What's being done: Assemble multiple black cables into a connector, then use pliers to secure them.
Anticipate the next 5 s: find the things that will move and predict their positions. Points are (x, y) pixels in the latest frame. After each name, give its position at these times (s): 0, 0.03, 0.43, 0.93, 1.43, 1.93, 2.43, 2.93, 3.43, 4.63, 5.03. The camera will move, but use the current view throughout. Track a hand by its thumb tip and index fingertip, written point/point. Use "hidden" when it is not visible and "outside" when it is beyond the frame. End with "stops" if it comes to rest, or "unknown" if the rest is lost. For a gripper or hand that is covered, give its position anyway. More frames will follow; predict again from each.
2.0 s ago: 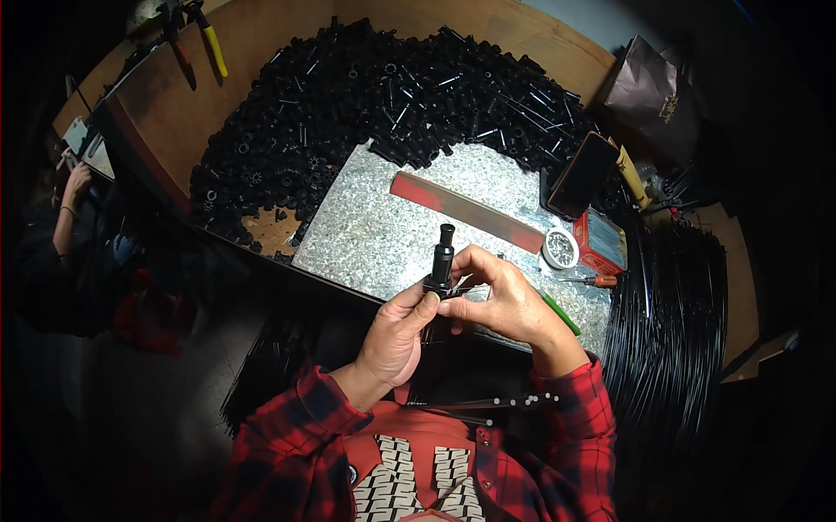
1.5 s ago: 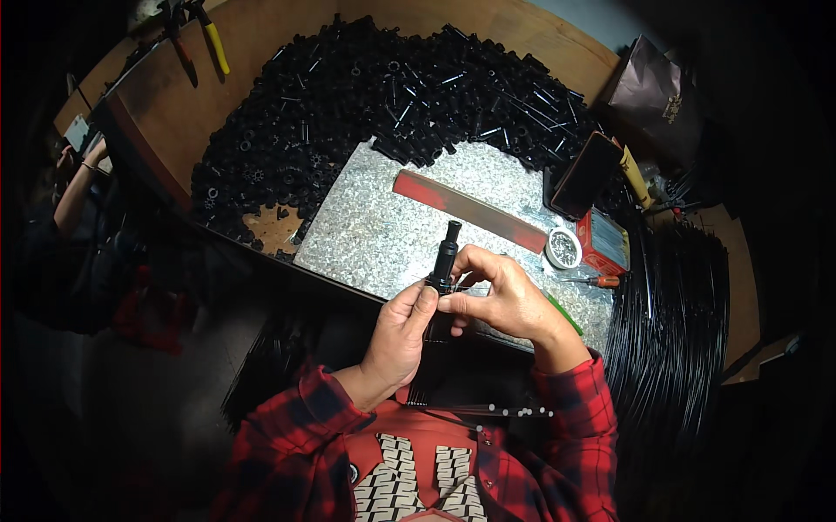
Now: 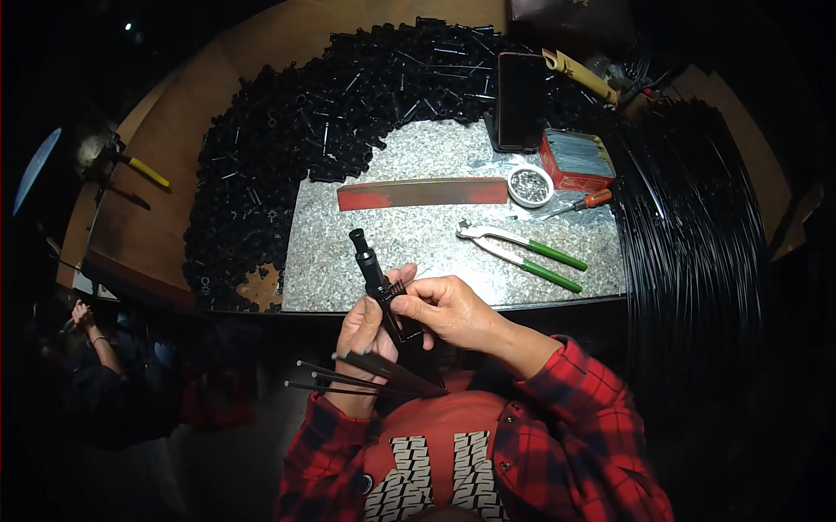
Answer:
black plastic connector with thin black rods: (385, 292) (384, 291) (379, 296) (381, 300) (377, 304) (371, 302) (374, 298) (374, 299) (371, 303) (358, 303) (353, 302)
left hand: (368, 295)/(397, 271) (367, 295)/(395, 269) (363, 298)/(389, 270) (363, 308)/(385, 272) (365, 305)/(387, 279) (365, 298)/(381, 276) (370, 299)/(384, 274) (366, 308)/(378, 281) (369, 313)/(382, 283) (337, 307)/(367, 280) (336, 308)/(369, 271)
right hand: (395, 300)/(404, 321) (394, 300)/(403, 321) (389, 301)/(402, 325) (391, 311)/(405, 328) (393, 322)/(409, 331) (391, 322)/(400, 331) (390, 314)/(411, 322) (388, 316)/(407, 325) (391, 316)/(408, 326) (375, 314)/(394, 325) (373, 316)/(393, 328)

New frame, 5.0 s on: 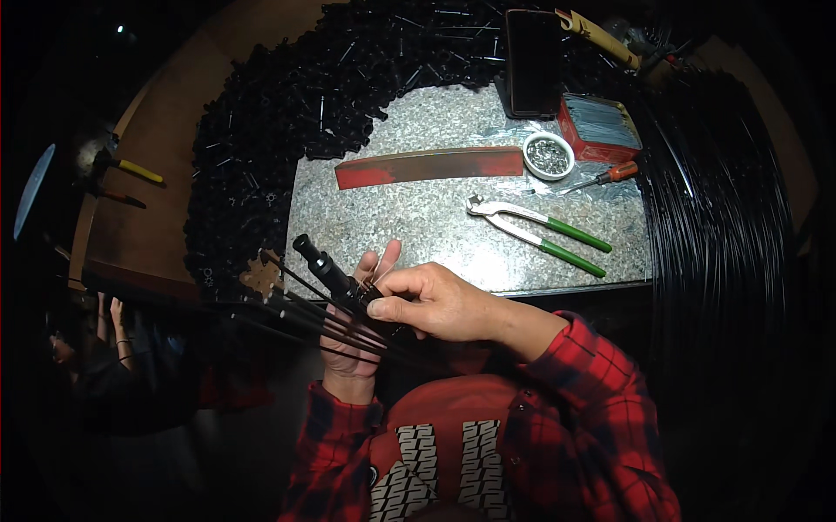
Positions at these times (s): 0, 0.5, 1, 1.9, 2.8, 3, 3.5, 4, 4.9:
black plastic connector with thin black rods: (351, 294) (353, 298) (316, 297) (297, 325) (297, 314) (290, 316) (288, 325) (294, 336) (299, 338)
left hand: (333, 302)/(369, 258) (344, 298)/(379, 260) (269, 341)/(300, 287) (299, 327)/(287, 318) (320, 306)/(266, 286) (308, 306)/(268, 288) (306, 318)/(289, 305) (312, 324)/(293, 317) (327, 319)/(317, 322)
right hand: (373, 309)/(397, 320) (370, 315)/(395, 322) (335, 317)/(357, 317) (321, 342)/(347, 330) (311, 314)/(339, 314) (309, 321)/(330, 316) (318, 330)/(333, 324) (329, 335)/(338, 319) (540, 248)/(559, 237)

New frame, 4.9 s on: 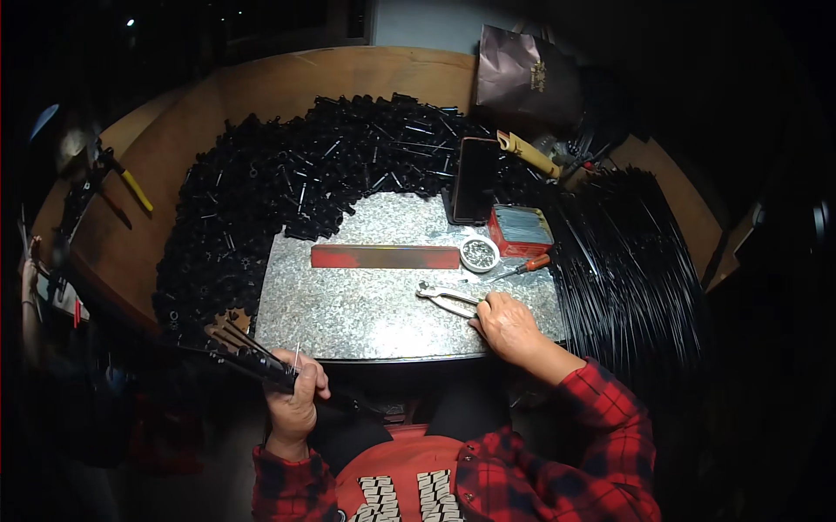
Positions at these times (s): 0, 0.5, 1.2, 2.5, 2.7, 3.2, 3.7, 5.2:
black plastic connector with thin black rods: (282, 378) (299, 383) (299, 378) (309, 385) (316, 381) (314, 378) (319, 394) (303, 381)
green-handled pliers: (470, 307) (413, 358) (391, 369) (402, 377) (407, 370) (406, 370) (419, 423) (415, 397)
left hand: (309, 364)/(299, 366) (333, 393)/(308, 366) (335, 389)/(307, 351) (347, 401)/(331, 363) (362, 396)/(342, 368) (361, 394)/(341, 367) (356, 433)/(353, 385) (342, 398)/(330, 368)
right hand: (472, 323)/(486, 313) (440, 360)/(451, 349) (412, 369)/(428, 368) (431, 379)/(446, 372) (435, 368)/(446, 361) (443, 365)/(448, 363) (443, 450)/(441, 445) (425, 419)/(412, 381)

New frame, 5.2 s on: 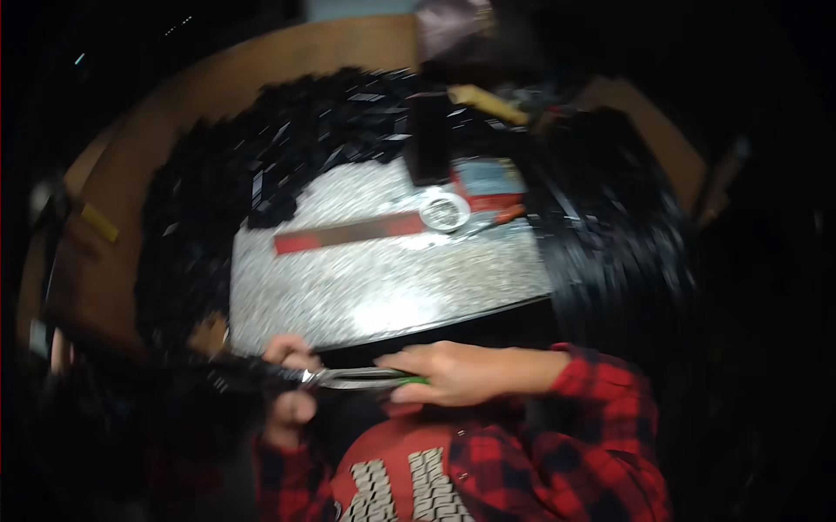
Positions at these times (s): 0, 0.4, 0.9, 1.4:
black plastic connector with thin black rods: (277, 378) (308, 370) (304, 371) (327, 368)
green-handled pliers: (389, 378) (404, 362) (413, 356) (419, 356)
left hand: (317, 390)/(303, 359) (355, 402)/(316, 346) (344, 409)/(316, 351) (376, 399)/(334, 359)
right hand: (406, 399)/(388, 360) (426, 373)/(408, 348) (436, 356)/(420, 331) (445, 348)/(427, 322)

